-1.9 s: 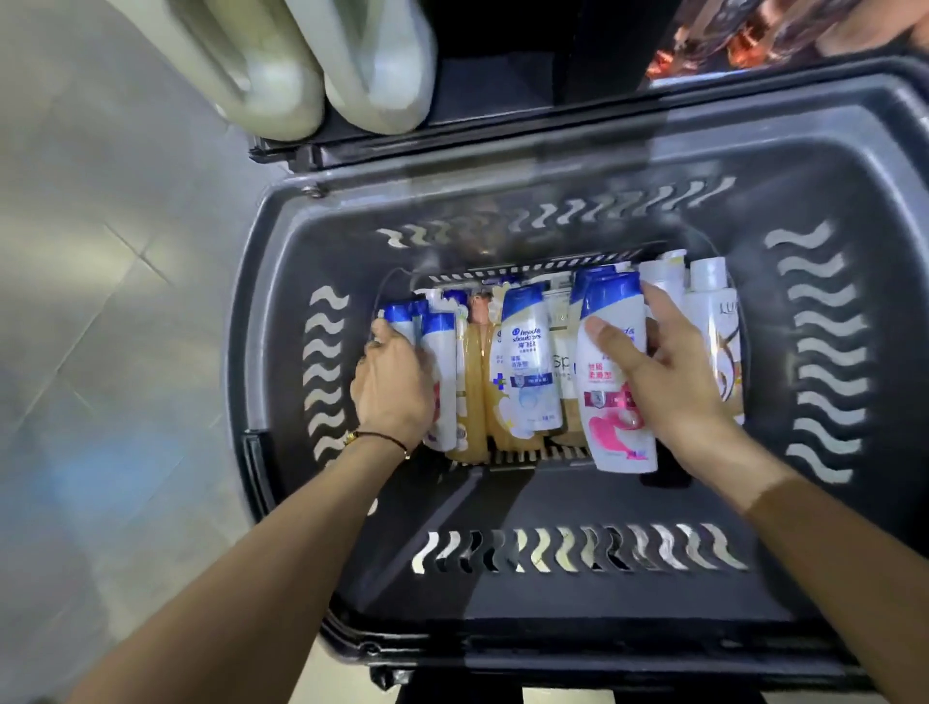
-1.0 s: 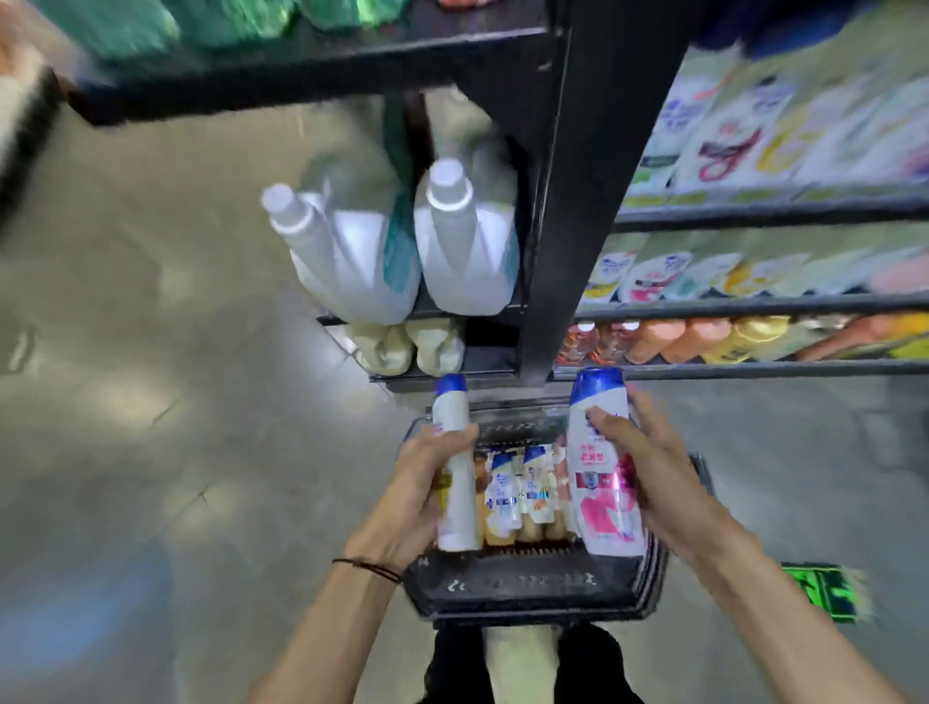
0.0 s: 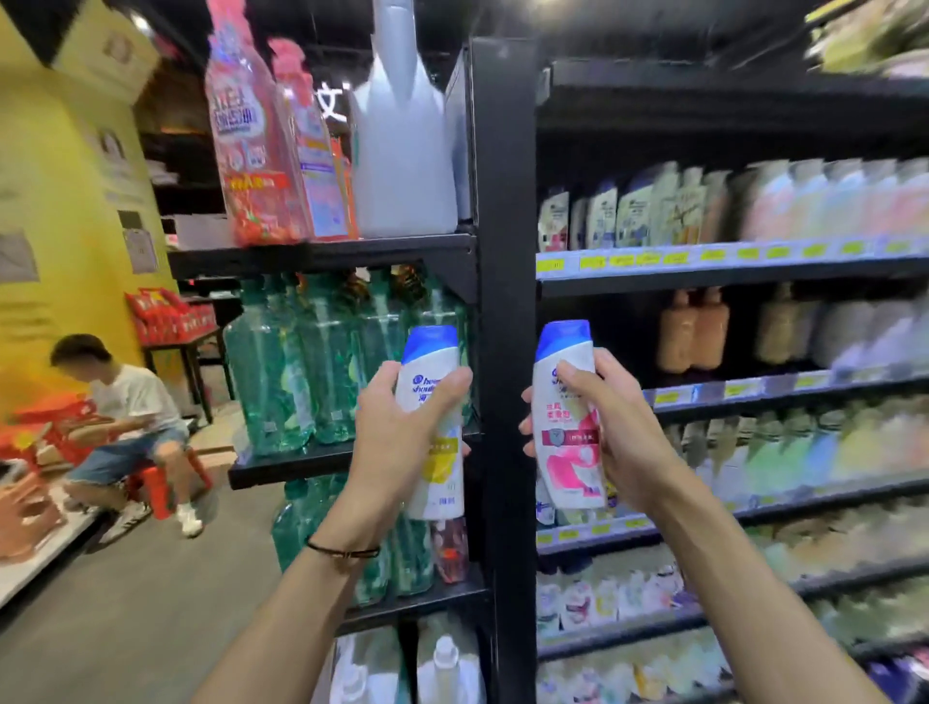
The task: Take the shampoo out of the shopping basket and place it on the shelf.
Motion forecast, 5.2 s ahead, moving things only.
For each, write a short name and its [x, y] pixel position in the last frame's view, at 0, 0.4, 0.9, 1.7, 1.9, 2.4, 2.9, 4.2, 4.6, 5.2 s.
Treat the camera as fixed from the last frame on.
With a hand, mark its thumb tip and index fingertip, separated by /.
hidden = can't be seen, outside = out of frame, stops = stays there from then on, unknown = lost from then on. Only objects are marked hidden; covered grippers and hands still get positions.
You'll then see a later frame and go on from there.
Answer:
yellow lemon Head & Shoulders bottle: [433, 424] [438, 338] [565, 270] [540, 218] [541, 223] [539, 223] [531, 223] stops
pink Head & Shoulders bottle: [568, 415] [594, 327] [666, 236] [643, 195] [636, 194] [615, 198] [580, 216] [566, 229] stops
left hand: [468, 372]/[432, 396] [479, 278]/[439, 303] [609, 229]/[564, 243] [566, 210]/[543, 200] [566, 217]/[538, 206] [547, 225]/[541, 208] [563, 213]/[553, 215] [583, 259]/[561, 259] [585, 289]/[570, 268] [510, 478]/[496, 471]
right hand: [557, 367]/[554, 369] [594, 268]/[589, 270] [678, 190]/[674, 195] [659, 158]/[652, 162] [651, 157]/[648, 160] [624, 163]/[619, 172] [589, 188]/[594, 169] [579, 209]/[579, 173] [609, 241]/[612, 216] [592, 442]/[590, 416]

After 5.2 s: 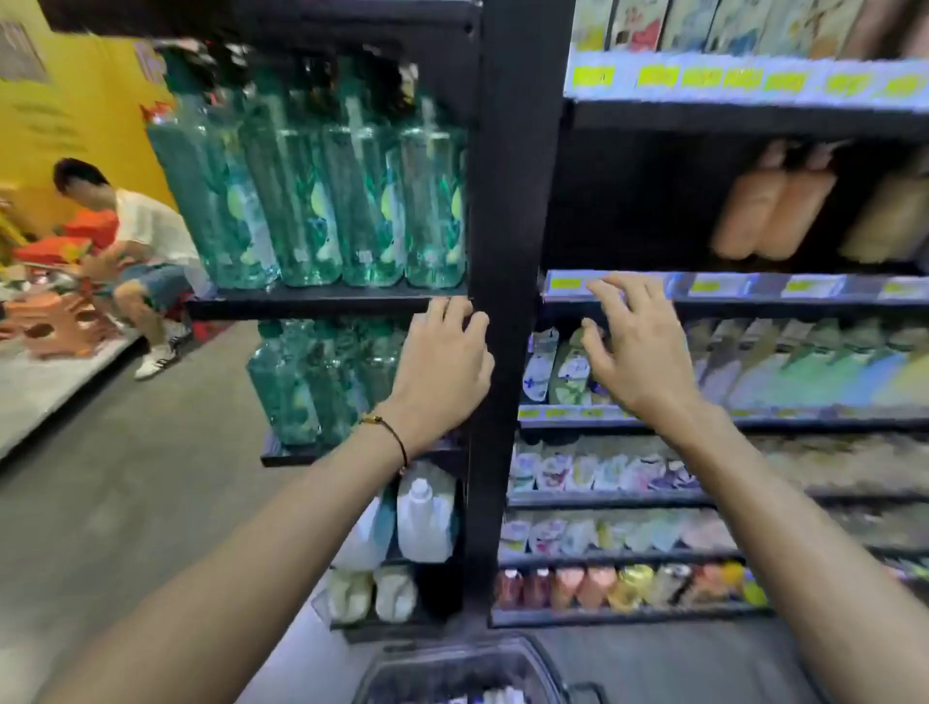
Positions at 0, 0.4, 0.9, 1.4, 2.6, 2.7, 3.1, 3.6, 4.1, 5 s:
white Pantene bottle with gold cap: hidden outside outside outside outside outside [478, 700] [473, 598] [506, 494] [786, 118]
white Lux bottle with white cap: hidden outside outside outside outside outside [547, 698] [581, 587] [648, 465] outside
left hand: [483, 349]/[472, 339] [446, 537]/[437, 536] outside outside outside outside outside/[477, 687] [488, 609]/[469, 588] [516, 488]/[487, 457] [843, 113]/[789, 67]
right hand: [593, 322]/[599, 289] [542, 537]/[542, 520] outside/[533, 700] outside [561, 703]/outside outside [535, 683]/[547, 684] [566, 574]/[580, 568] [637, 449]/[654, 443] outside

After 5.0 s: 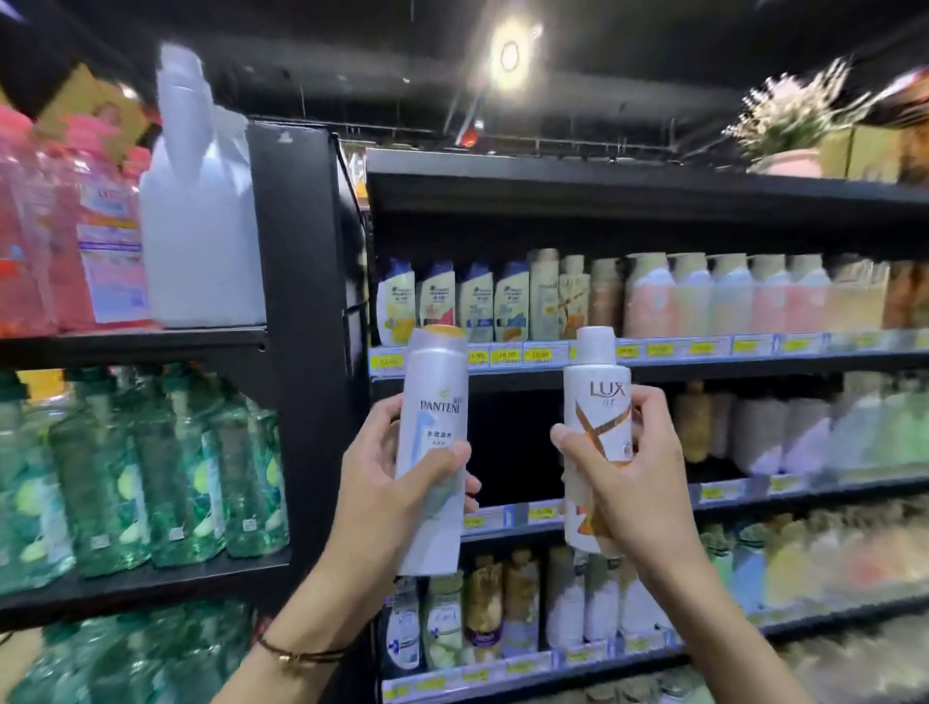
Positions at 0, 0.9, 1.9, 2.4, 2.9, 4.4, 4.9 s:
white Pantene bottle with gold cap: [433, 450] [545, 285] [554, 274] [561, 284] [565, 296] hidden hidden
white Lux bottle with white cap: [597, 438] [606, 283] [591, 300] stops
left hand: [468, 446]/[441, 405] [560, 286]/[538, 265] [571, 272]/[548, 257] [580, 285]/[551, 270] [579, 332]/[553, 307] outside outside
right hand: [552, 428]/[600, 413] [580, 282]/[608, 272] [577, 307]/[601, 277] [625, 328]/[626, 310] [619, 360]/[620, 339] outside outside

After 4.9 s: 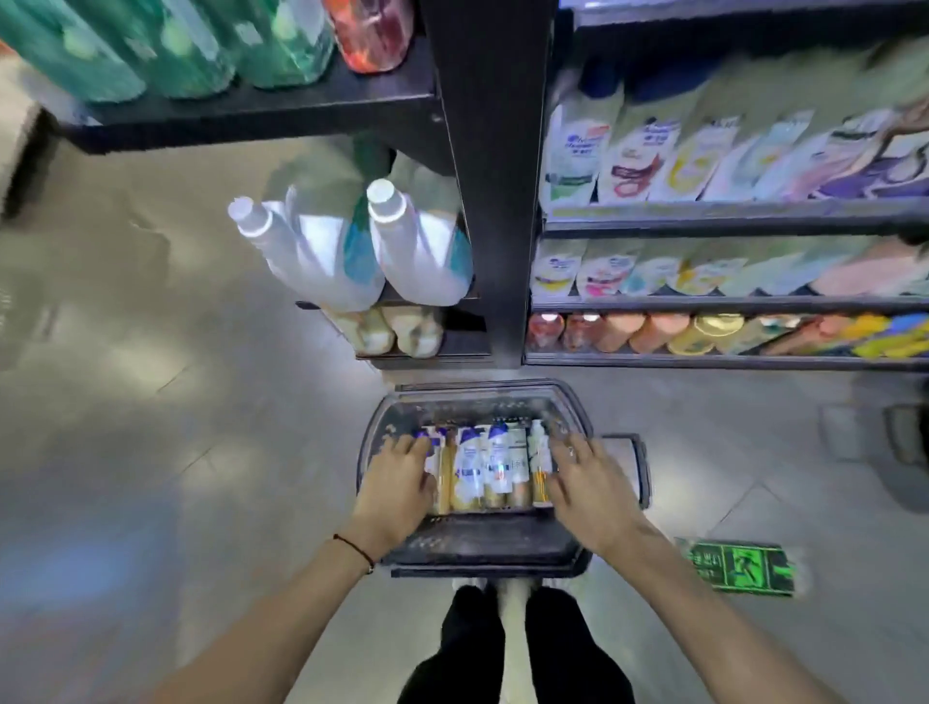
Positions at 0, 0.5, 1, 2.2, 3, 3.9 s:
blue-label Head & Shoulders bottle: [469, 463] [469, 463] [465, 462] [418, 445] hidden hidden
left hand: [424, 470]/[426, 452] [455, 467]/[447, 460] [478, 455]/[460, 451] [437, 442]/[430, 433] unknown
right hand: [556, 476]/[554, 446] [507, 490]/[511, 472] [515, 475]/[518, 469] [477, 466]/[497, 434] unknown

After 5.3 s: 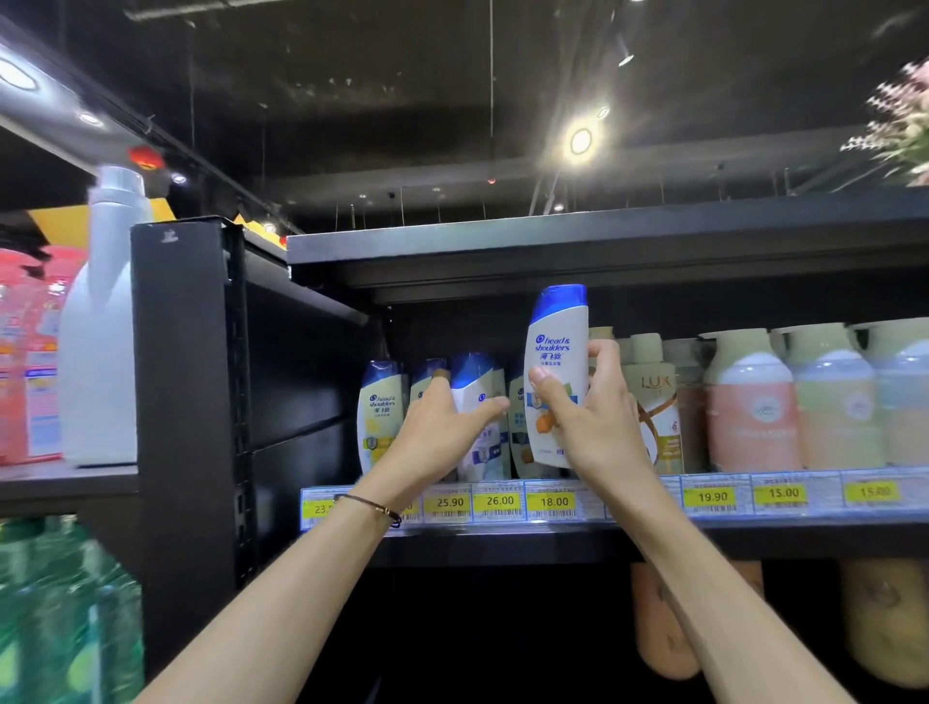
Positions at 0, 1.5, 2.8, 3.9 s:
almond Head & Shoulders bottle: [556, 377] [540, 415] [466, 460] hidden
left hand: [504, 396]/[462, 389] [436, 460]/[415, 505] outside unknown
right hand: [538, 365]/[566, 357] [527, 444]/[564, 423] outside unknown

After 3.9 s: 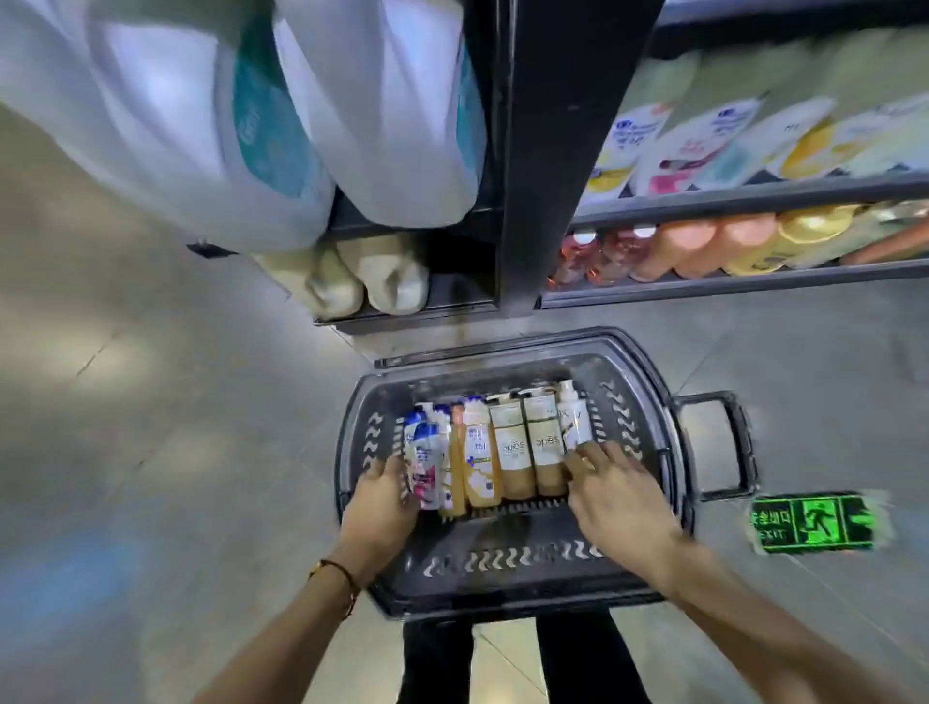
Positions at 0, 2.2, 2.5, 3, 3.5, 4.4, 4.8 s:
pink Head & Shoulders bottle: [427, 464] hidden [350, 481] [411, 441] hidden hidden hidden
yellow lemon Head & Shoulders bottle: [411, 443] hidden [379, 446] [488, 456] hidden hidden hidden

